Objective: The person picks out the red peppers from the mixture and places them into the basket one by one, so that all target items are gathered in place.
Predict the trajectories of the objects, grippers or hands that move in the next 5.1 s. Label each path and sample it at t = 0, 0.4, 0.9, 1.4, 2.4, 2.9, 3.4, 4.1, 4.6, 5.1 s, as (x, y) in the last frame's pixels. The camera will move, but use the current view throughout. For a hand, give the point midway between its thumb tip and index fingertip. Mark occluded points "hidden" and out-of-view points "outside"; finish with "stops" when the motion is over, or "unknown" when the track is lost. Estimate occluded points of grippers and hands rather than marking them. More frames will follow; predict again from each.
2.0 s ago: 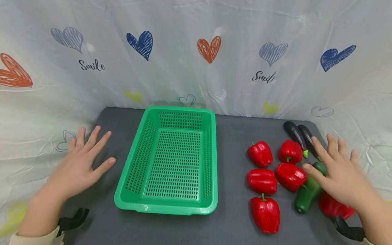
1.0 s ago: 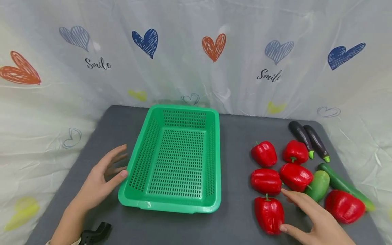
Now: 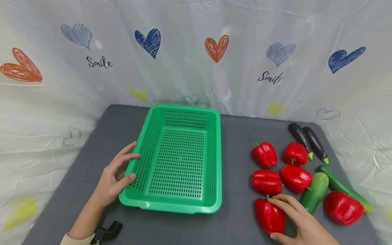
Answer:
red bell pepper: (269, 216) (269, 216) (260, 213) (252, 199) (227, 173) (212, 157) (192, 151) (169, 148) (160, 152) (154, 159)
right hand: (266, 220) (265, 220) (257, 214) (250, 201) (226, 173) (210, 157) (189, 150) (164, 148) (154, 151) (148, 160)

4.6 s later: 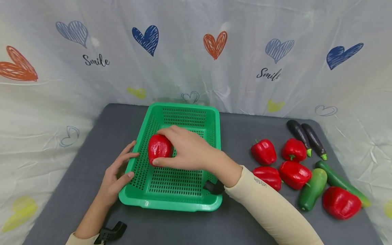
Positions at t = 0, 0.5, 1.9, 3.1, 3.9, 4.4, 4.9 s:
red bell pepper: (160, 150) (153, 157) (153, 181) stops
right hand: (154, 150) (148, 158) (149, 178) (152, 176) (151, 167) (152, 166) (160, 161)

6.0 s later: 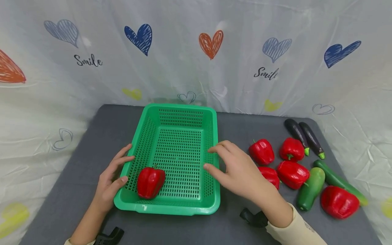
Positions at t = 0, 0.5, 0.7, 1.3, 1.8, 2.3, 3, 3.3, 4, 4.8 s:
red bell pepper: (340, 202) (340, 202) (340, 202) (340, 202) (340, 202) (340, 202) (340, 202) (341, 202) (342, 203) (350, 202)
right hand: (205, 161) (236, 172) (249, 177) (281, 187) (318, 190) (341, 196) (337, 198) (336, 199) (342, 202) (354, 201)

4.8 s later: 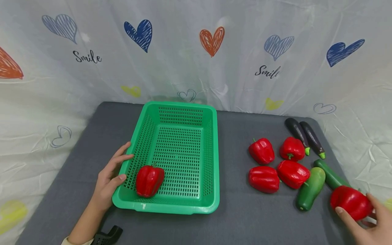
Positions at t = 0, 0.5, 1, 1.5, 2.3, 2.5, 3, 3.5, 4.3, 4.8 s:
red bell pepper: (351, 203) (349, 193) (342, 178) (324, 167) (294, 154) (287, 153) (271, 151) (255, 150) (231, 147) (212, 145)
right hand: (354, 202) (351, 191) (344, 177) (323, 168) (292, 157) (285, 156) (270, 153) (251, 150) (227, 149) (208, 146)

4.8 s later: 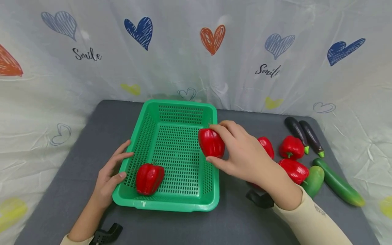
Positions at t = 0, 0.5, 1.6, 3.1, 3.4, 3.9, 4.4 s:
red bell pepper: (212, 144) (197, 145) (174, 161) (171, 181) stops
right hand: (208, 144) (192, 145) (170, 164) (169, 178) (169, 178) (169, 176) (168, 173)

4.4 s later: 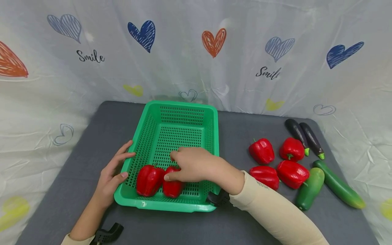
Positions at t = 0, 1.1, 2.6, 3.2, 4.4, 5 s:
right hand: (170, 173) (190, 155) (266, 170) (269, 178) (263, 177) (262, 177)

